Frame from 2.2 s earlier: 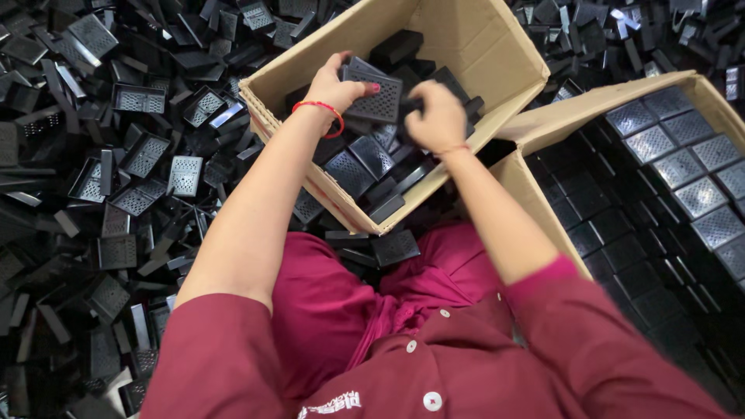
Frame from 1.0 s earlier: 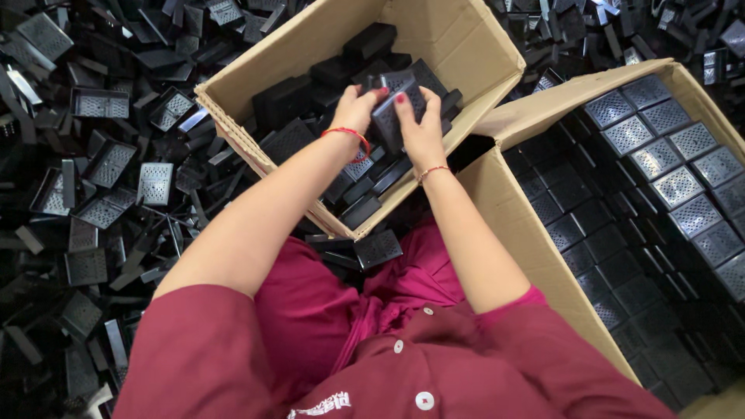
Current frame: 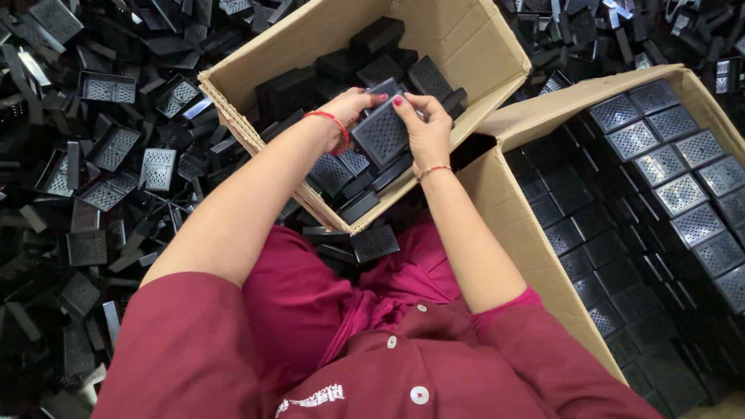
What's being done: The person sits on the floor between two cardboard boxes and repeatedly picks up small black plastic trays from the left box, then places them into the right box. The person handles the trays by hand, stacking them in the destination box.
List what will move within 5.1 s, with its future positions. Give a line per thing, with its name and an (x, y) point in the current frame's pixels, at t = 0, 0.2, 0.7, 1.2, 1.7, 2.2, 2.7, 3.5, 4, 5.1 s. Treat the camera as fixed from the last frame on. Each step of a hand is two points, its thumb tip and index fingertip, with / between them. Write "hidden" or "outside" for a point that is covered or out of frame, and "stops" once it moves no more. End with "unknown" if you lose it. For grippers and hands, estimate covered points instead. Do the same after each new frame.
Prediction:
stack of black plastic trays: (383, 126) (382, 130) (391, 148) (377, 121) (393, 87) (382, 92) (369, 103) (345, 77) (349, 92) (332, 96)
left hand: (386, 94)/(388, 97) (382, 104)/(376, 89) (382, 118)/(386, 117) (367, 100)/(352, 78) (375, 66)/(360, 41) (372, 52)/(357, 38) (378, 72)/(351, 51) (324, 39)/(334, 42) (333, 60)/(335, 60) (335, 64)/(306, 50)
right hand: (401, 102)/(403, 98) (398, 95)/(400, 95) (384, 101)/(395, 109) (394, 165)/(409, 140) (399, 101)/(434, 65) (398, 107)/(407, 82) (372, 138)/(394, 116) (398, 197)/(381, 175) (406, 126)/(389, 110) (402, 137)/(406, 112)

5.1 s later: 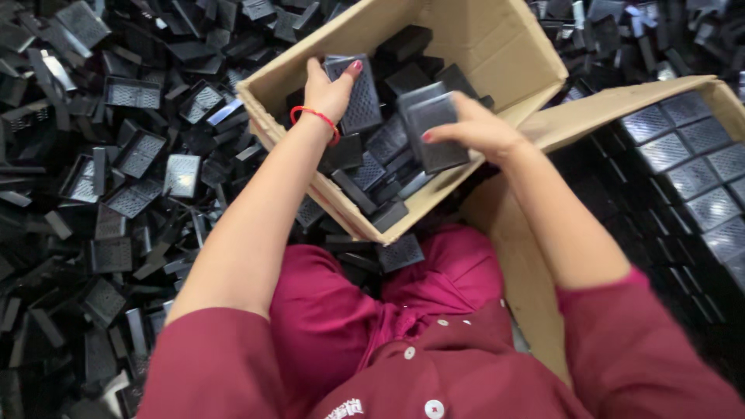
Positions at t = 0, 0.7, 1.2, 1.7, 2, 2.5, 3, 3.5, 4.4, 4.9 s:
stack of black plastic trays: (354, 93) (470, 282) (507, 255) outside outside outside outside outside outside outside
left hand: (360, 59)/(330, 44) (463, 307)/(488, 247) (490, 287)/(538, 227) (647, 332)/(686, 278) (545, 244)/(558, 228) (458, 196)/(462, 188) (446, 199)/(451, 191) (417, 173)/(421, 164) (414, 189)/(422, 181) (422, 175)/(428, 167)
right hand: (430, 136)/(432, 111) (459, 308)/(503, 252) (502, 300)/(566, 252) outside outside outside outside unknown

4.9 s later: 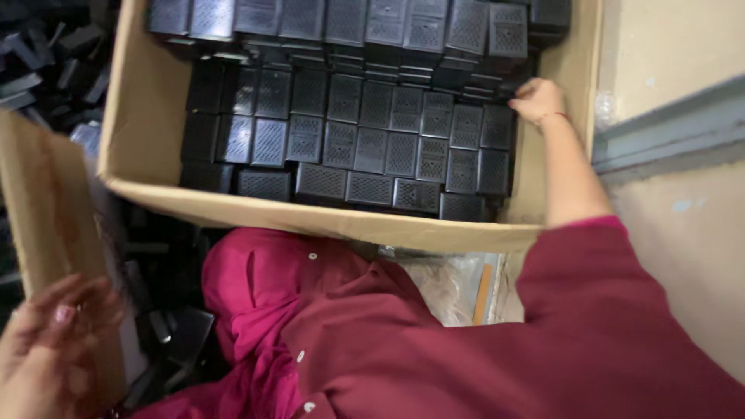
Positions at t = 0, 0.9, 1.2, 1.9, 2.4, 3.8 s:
stack of black plastic trays: hidden hidden hidden hidden outside (32, 206)
left hand: (65, 309)/(78, 280) outside (9, 340)/(5, 321) (34, 307)/(25, 300) outside outside
right hand: (505, 100)/(514, 91) (15, 335)/outside (99, 302)/(62, 309) (54, 289)/(22, 270) (114, 321)/(44, 330) (48, 184)/(30, 157)

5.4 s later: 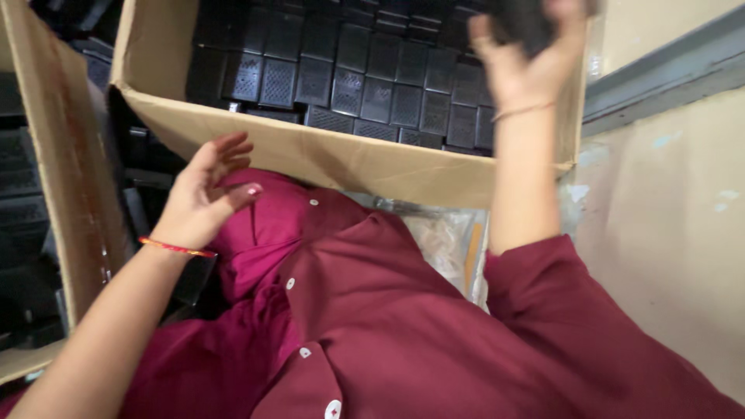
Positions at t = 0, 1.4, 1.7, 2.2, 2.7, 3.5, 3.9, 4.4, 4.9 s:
left hand: (253, 194)/(239, 134) (162, 140)/(154, 111) outside outside outside outside outside outside outside
right hand: (536, 19)/(534, 10) outside (86, 141)/(36, 121) (88, 261)/(47, 234) (23, 176)/outside outside outside outside outside

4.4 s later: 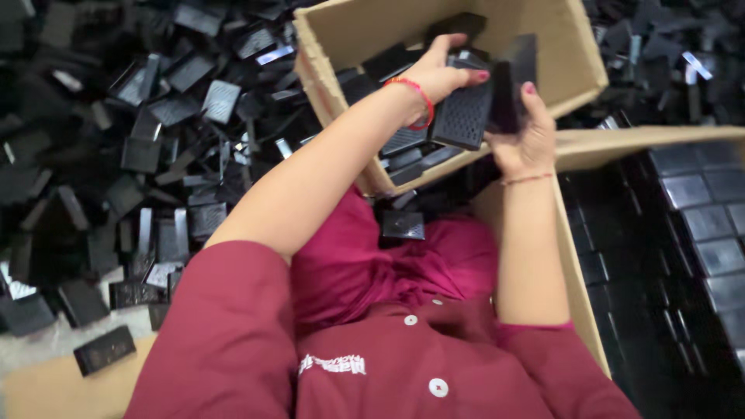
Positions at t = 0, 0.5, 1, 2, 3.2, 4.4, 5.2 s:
stack of black plastic trays: (489, 98) (543, 60) (510, 41) (458, 90) (430, 125) (437, 130) (441, 132)
left hand: (487, 76)/(468, 37) (456, 11)/outside (505, 16)/outside (470, 76)/(468, 15) (123, 210)/(165, 178) (296, 179)/(243, 147) (229, 111)/(188, 81)
right hand: (531, 88)/(516, 76) (571, 68)/(564, 48) (536, 54)/(530, 21) (473, 109)/(476, 62) (448, 139)/(456, 101) (458, 151)/(460, 108) (464, 155)/(462, 109)

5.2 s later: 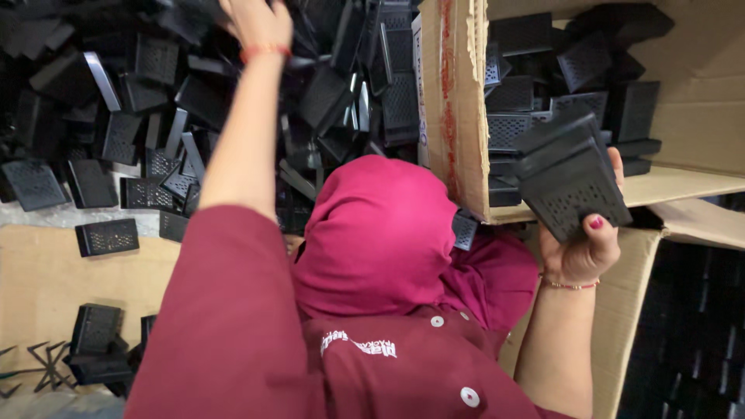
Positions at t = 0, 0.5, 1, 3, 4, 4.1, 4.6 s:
stack of black plastic trays: (570, 175) (580, 186) (634, 275) hidden hidden hidden hidden
left hand: (309, 27)/outside (316, 45)/outside outside (585, 113)/(613, 96) (474, 92)/(484, 56) (474, 88)/(482, 58) (482, 107)/(485, 83)
right hand: (592, 220)/(609, 156) (602, 225)/(606, 161) (658, 327)/(680, 270) (672, 133)/(680, 125) (558, 71)/(567, 47) (530, 107)/(535, 82) (490, 162)/(494, 123)

